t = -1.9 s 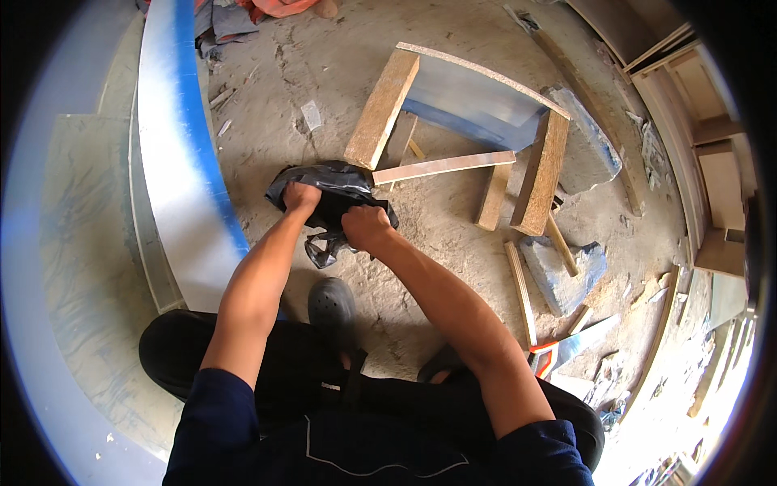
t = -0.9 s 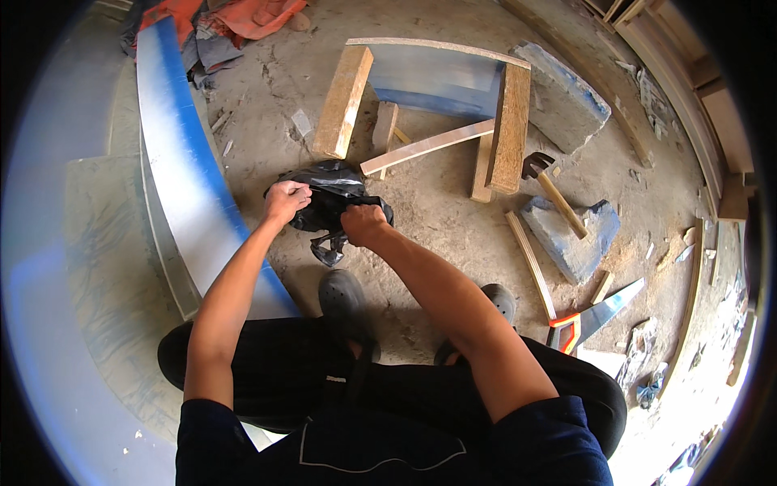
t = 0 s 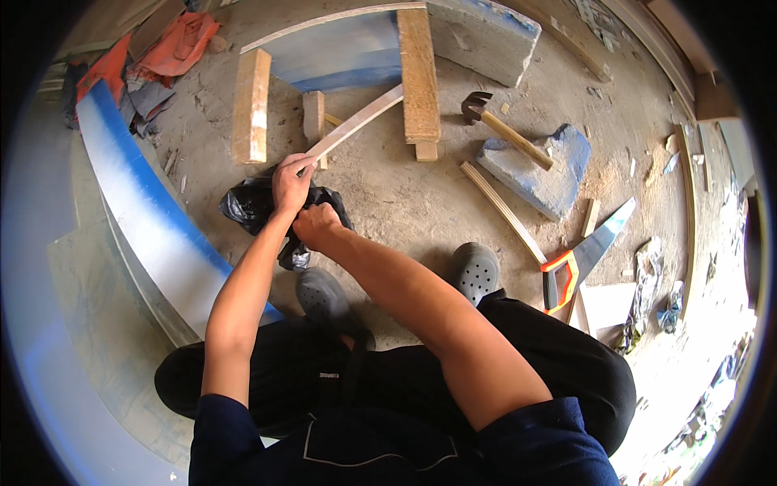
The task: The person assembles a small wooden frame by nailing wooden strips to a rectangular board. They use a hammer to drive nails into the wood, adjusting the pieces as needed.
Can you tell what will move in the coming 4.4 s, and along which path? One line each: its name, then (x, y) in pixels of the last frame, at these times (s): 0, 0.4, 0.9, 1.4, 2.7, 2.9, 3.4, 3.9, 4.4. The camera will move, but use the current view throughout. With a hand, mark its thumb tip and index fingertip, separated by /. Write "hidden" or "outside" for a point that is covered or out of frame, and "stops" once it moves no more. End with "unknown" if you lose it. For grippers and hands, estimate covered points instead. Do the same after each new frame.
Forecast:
black plastic bag: (265, 211) (266, 210) (276, 210) (272, 212) (280, 207) (284, 205) (286, 214) stops
claw hammer with wooden handle: (505, 130) (505, 130) (505, 130) (505, 130) (505, 130) (505, 130) (505, 130) (505, 130) (538, 139)
left hand: (314, 164)/(312, 159) (312, 164)/(311, 159) (311, 163)/(311, 159) (311, 164)/(312, 160) (273, 209)/(271, 208) (279, 214)/(275, 214) (297, 164)/(296, 162) (311, 153)/(311, 151) (315, 156)/(312, 154)
right hand: (307, 233)/(307, 230) (302, 234)/(304, 233) (302, 235)/(303, 234) (306, 236)/(306, 232) (309, 213)/(300, 205) (328, 218)/(324, 214) (354, 163)/(351, 159) (489, 130)/(499, 105) (516, 131)/(526, 120)

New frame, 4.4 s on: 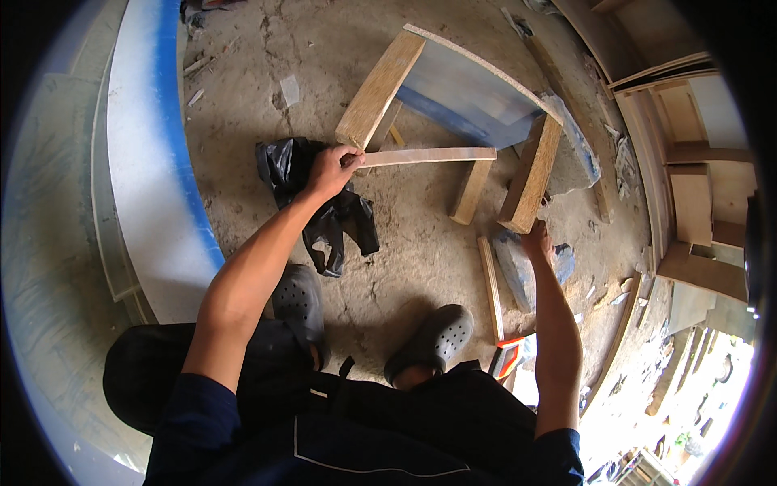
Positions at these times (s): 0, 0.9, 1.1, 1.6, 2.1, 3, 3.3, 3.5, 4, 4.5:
claw hammer with wooden handle: (543, 245) (528, 228) (528, 226) (463, 229) (439, 205) (434, 195) (432, 183) (413, 177) (388, 169) (385, 169)
right hand: (523, 227)/(533, 222) (517, 210)/(525, 214) (520, 212)/(526, 221) (456, 220)/(466, 223) (430, 203)/(439, 204) (419, 194)/(429, 193) (415, 186)/(429, 180) (402, 185)/(422, 167) (387, 180)/(399, 160) (385, 183)/(395, 160)

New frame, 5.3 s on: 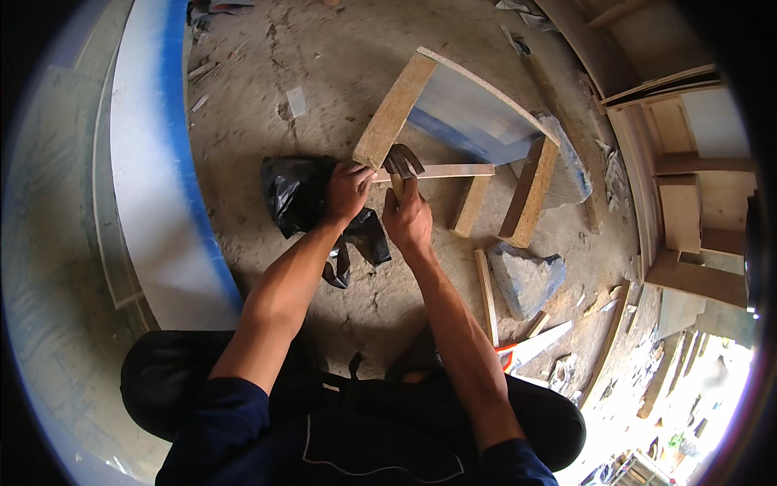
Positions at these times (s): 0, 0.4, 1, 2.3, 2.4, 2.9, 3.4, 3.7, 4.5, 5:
left hand: (373, 176)/(372, 173) (369, 178)/(369, 174) (366, 185)/(366, 173) (363, 181)/(369, 175) (361, 180)/(365, 176) (361, 180)/(365, 175) (357, 188)/(359, 169) (358, 185)/(358, 174) stops
right hand: (391, 194)/(405, 175) (388, 201)/(399, 179) (391, 191)/(403, 185) (393, 203)/(405, 196) (392, 203)/(404, 196) (392, 203)/(404, 196) (395, 203)/(407, 195) (394, 203)/(405, 195) (383, 195)/(395, 186) (387, 197)/(400, 189)

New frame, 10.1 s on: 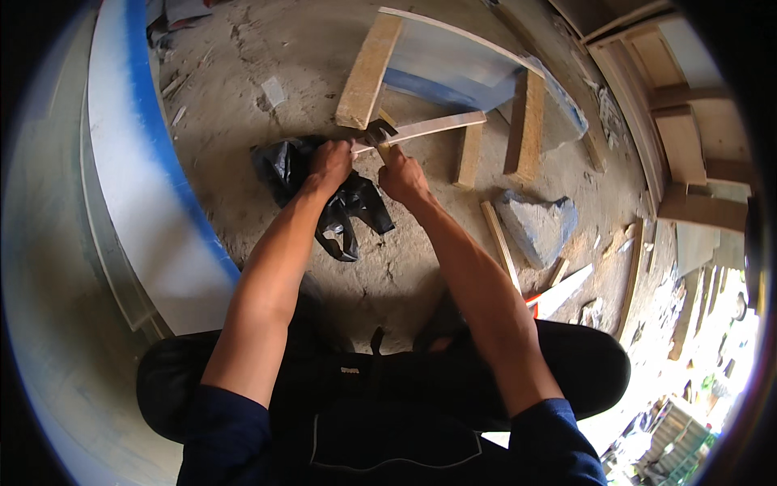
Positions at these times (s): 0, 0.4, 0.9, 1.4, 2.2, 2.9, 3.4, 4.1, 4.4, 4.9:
claw hammer with wooden handle: (386, 152) (446, 184) (436, 207) (426, 213) (428, 207) (424, 212) (431, 217) stops
wooden stool frame with white board top: (444, 90) (444, 90) (444, 90) (444, 90) (444, 90) (444, 90) (448, 91) (412, 57) (402, 67) (428, 72)
left hand: (355, 154)/(352, 145) (357, 156)/(362, 133) (356, 152)/(348, 149) (358, 164)/(345, 139) (407, 150)/(388, 128) (421, 136)/(408, 122) (366, 31)/(384, 62) (314, 86)/(318, 86) (313, 107)/(308, 97) (363, 70)/(349, 89)
right hand: (387, 168)/(395, 156) (439, 195)/(447, 186) (427, 212)/(434, 203) (417, 222)/(423, 210) (420, 227)/(422, 211) (420, 227)/(427, 216) (544, 114)/(520, 125) (537, 83)/(492, 86) (493, 63)/(473, 80) (493, 95)/(488, 103)

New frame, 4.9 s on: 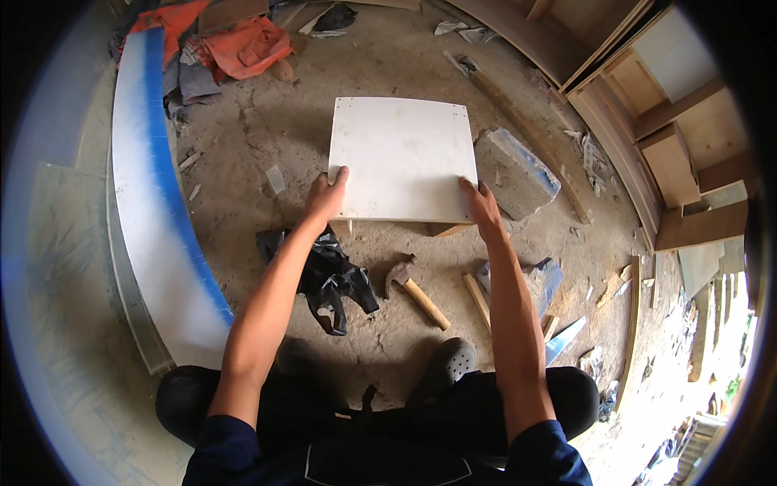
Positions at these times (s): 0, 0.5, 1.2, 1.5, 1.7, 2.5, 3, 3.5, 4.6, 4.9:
wooden stool frame with white board top: (403, 162) (402, 162) (410, 148) (390, 149) (370, 145) (399, 153) (407, 141) (381, 131) (406, 156) (406, 156)
left hand: (345, 166)/(337, 181) (344, 163)/(334, 177) (324, 125)/(344, 137) (305, 104)/(325, 123) (389, 119)/(357, 122) (404, 129)/(392, 141) (297, 164)/(343, 191) (414, 162)/(410, 156) (333, 227)/(324, 224) (366, 232)/(334, 214)
right hand: (462, 176)/(462, 182) (463, 170)/(472, 186) (498, 180)/(474, 187) (466, 160)/(466, 161) (472, 140)/(469, 153) (466, 143)/(454, 148) (520, 158)/(480, 154) (463, 158)/(446, 176) (485, 155)/(466, 166) (444, 229)/(456, 229)

